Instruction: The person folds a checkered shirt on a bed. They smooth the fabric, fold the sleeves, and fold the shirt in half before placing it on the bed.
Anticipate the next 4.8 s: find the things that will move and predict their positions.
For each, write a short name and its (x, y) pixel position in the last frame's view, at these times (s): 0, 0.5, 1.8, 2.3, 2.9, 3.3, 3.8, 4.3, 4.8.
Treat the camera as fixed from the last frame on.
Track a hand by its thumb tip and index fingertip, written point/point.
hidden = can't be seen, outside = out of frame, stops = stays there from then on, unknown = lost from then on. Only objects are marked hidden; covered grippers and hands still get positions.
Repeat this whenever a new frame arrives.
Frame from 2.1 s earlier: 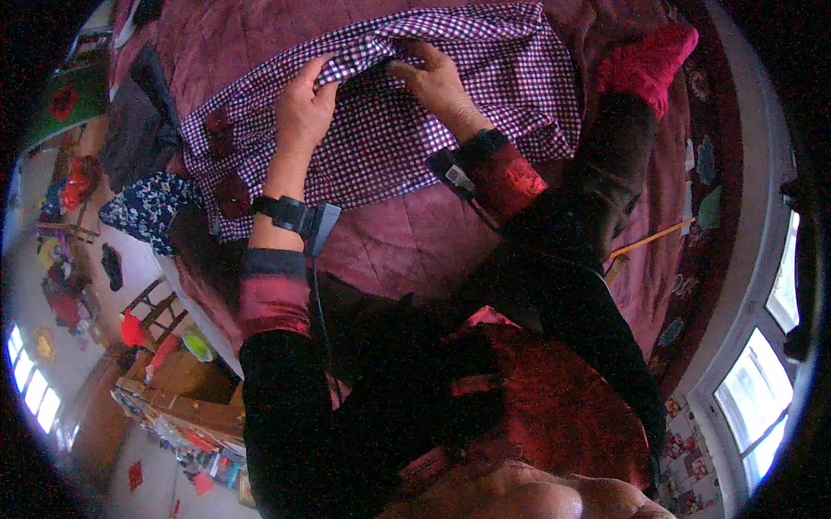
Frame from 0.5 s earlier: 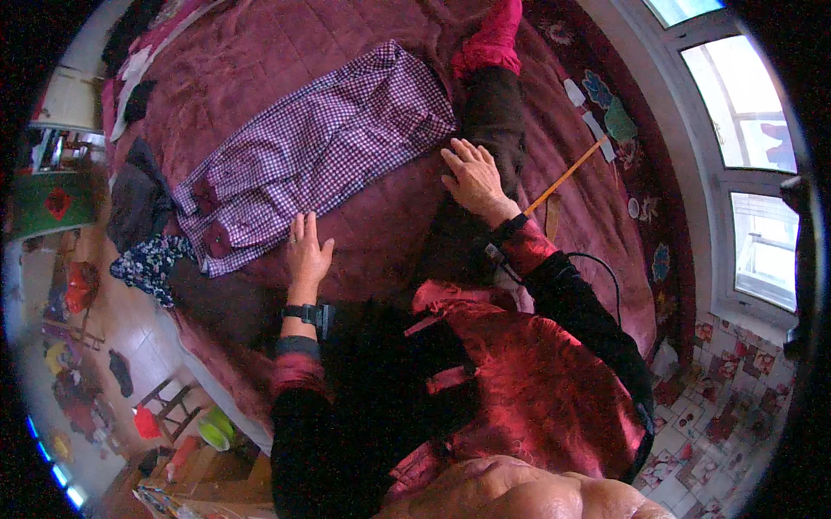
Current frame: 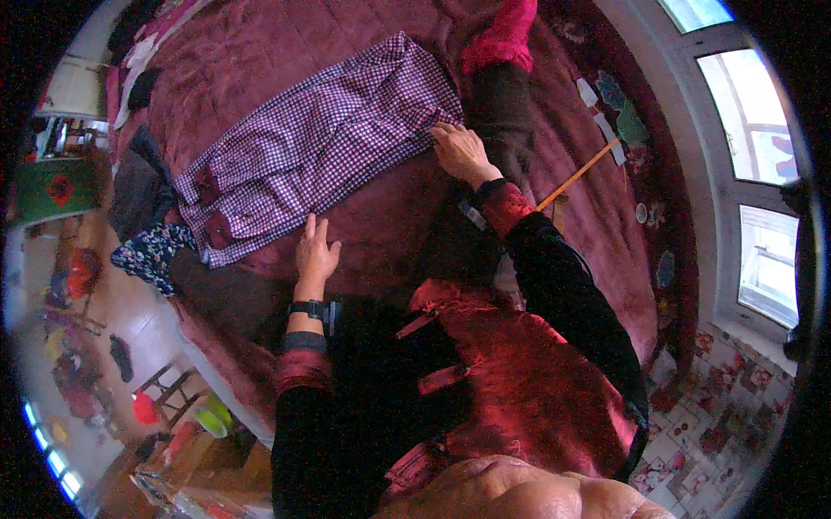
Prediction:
left hand: (338, 241)/(324, 215) (337, 243)/(323, 216) (336, 244)/(322, 218) (337, 244)/(323, 217) (337, 245)/(324, 217) (338, 243)/(324, 216) (346, 235)/(336, 225) (348, 237)/(339, 231) (349, 241)/(340, 234)
right hand: (438, 146)/(430, 128) (437, 127)/(440, 112) (435, 110)/(433, 109) (444, 109)/(446, 108) (434, 124)/(431, 117) (434, 119)/(434, 112) (419, 71)/(418, 69) (385, 48)/(387, 47) (393, 49)/(401, 39)

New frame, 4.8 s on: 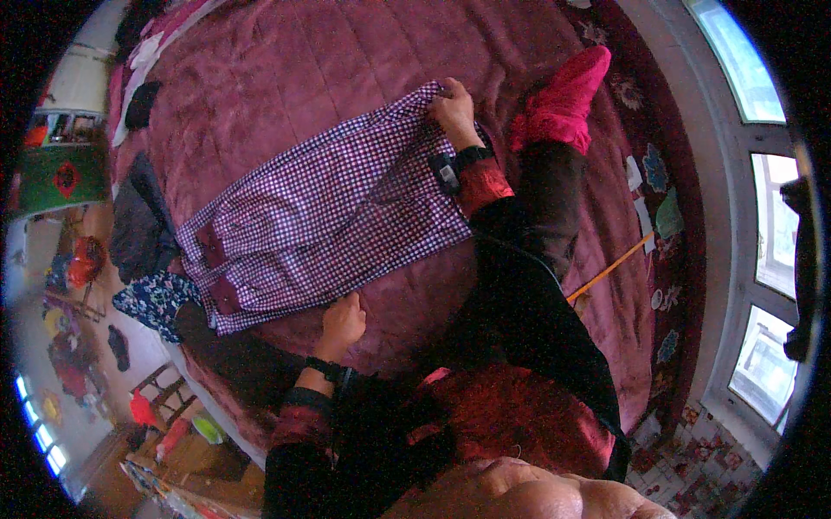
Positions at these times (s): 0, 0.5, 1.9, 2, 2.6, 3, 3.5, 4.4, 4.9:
left hand: (363, 312)/(354, 301) (362, 310)/(353, 298) (362, 303)/(355, 293) (362, 300)/(355, 290) (405, 349)/(392, 341) (412, 384)/(416, 374) (427, 407)/(437, 396) (315, 290)/(282, 261) (268, 265)/(242, 253)
right hand: (431, 97)/(441, 82) (407, 125)/(413, 100) (508, 149)/(511, 149) (508, 165)/(513, 159) (494, 275)/(507, 244) (440, 356)/(440, 330) (436, 396)/(432, 378) (507, 267)/(523, 242) (513, 257)/(529, 234)

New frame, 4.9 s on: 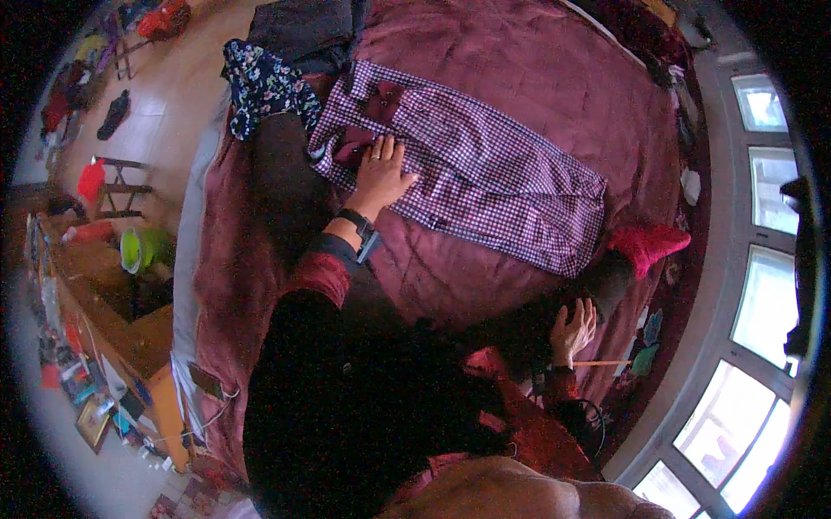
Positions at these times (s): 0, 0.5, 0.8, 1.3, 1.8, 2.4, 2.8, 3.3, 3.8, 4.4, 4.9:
purple and white checkered shirt: (461, 169) (459, 172) (460, 170) (457, 170) (471, 171) (493, 183) (491, 184) (486, 179) (491, 177) stops
left hand: (414, 163)/(404, 135) (343, 123)/(319, 117) (348, 122)/(341, 126) (344, 123)/(345, 119) (409, 133)/(401, 117) (480, 200)/(478, 175) (482, 186)/(477, 148) (455, 156)/(458, 139) (499, 175)/(496, 158) (486, 195)/(495, 159) (459, 161)/(458, 134)

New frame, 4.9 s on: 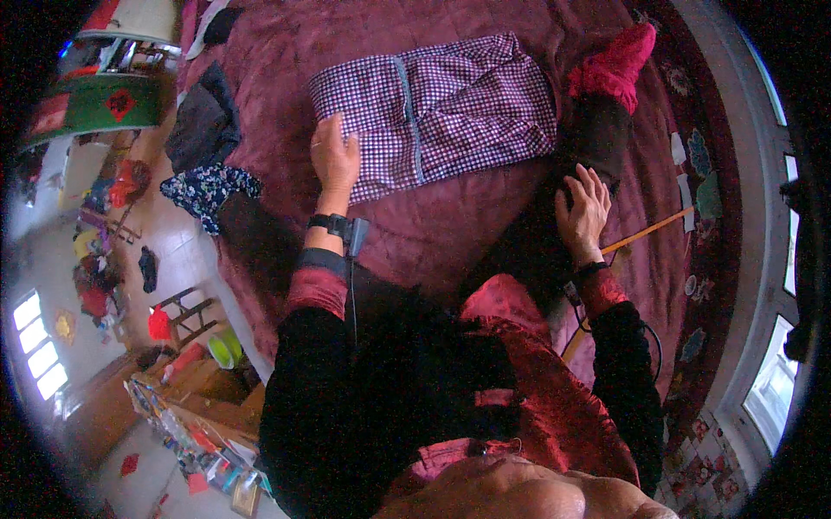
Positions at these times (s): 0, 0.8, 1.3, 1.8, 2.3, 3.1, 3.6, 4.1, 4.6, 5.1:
purple and white checkered shirt: (434, 114) (421, 152) (418, 150) (421, 146) (420, 142) (415, 142) (415, 135) (434, 156) (429, 156) (424, 153)
left hand: (360, 135)/(342, 116) (347, 208)/(342, 212) (377, 146)/(349, 117) (400, 164)/(371, 130) (404, 190)/(370, 153) (341, 193)/(330, 192) (319, 163)/(309, 153) (419, 214)/(390, 183) (404, 194)/(383, 167) (389, 177)/(382, 166)
right hand: (564, 190)/(570, 176) (569, 185)/(576, 171) (572, 185)/(578, 171) (570, 186)/(577, 173) (561, 175)/(570, 162) (517, 105)/(524, 100) (540, 122)/(546, 106) (552, 167)/(557, 165) (507, 215)/(510, 208) (504, 218)/(509, 209)

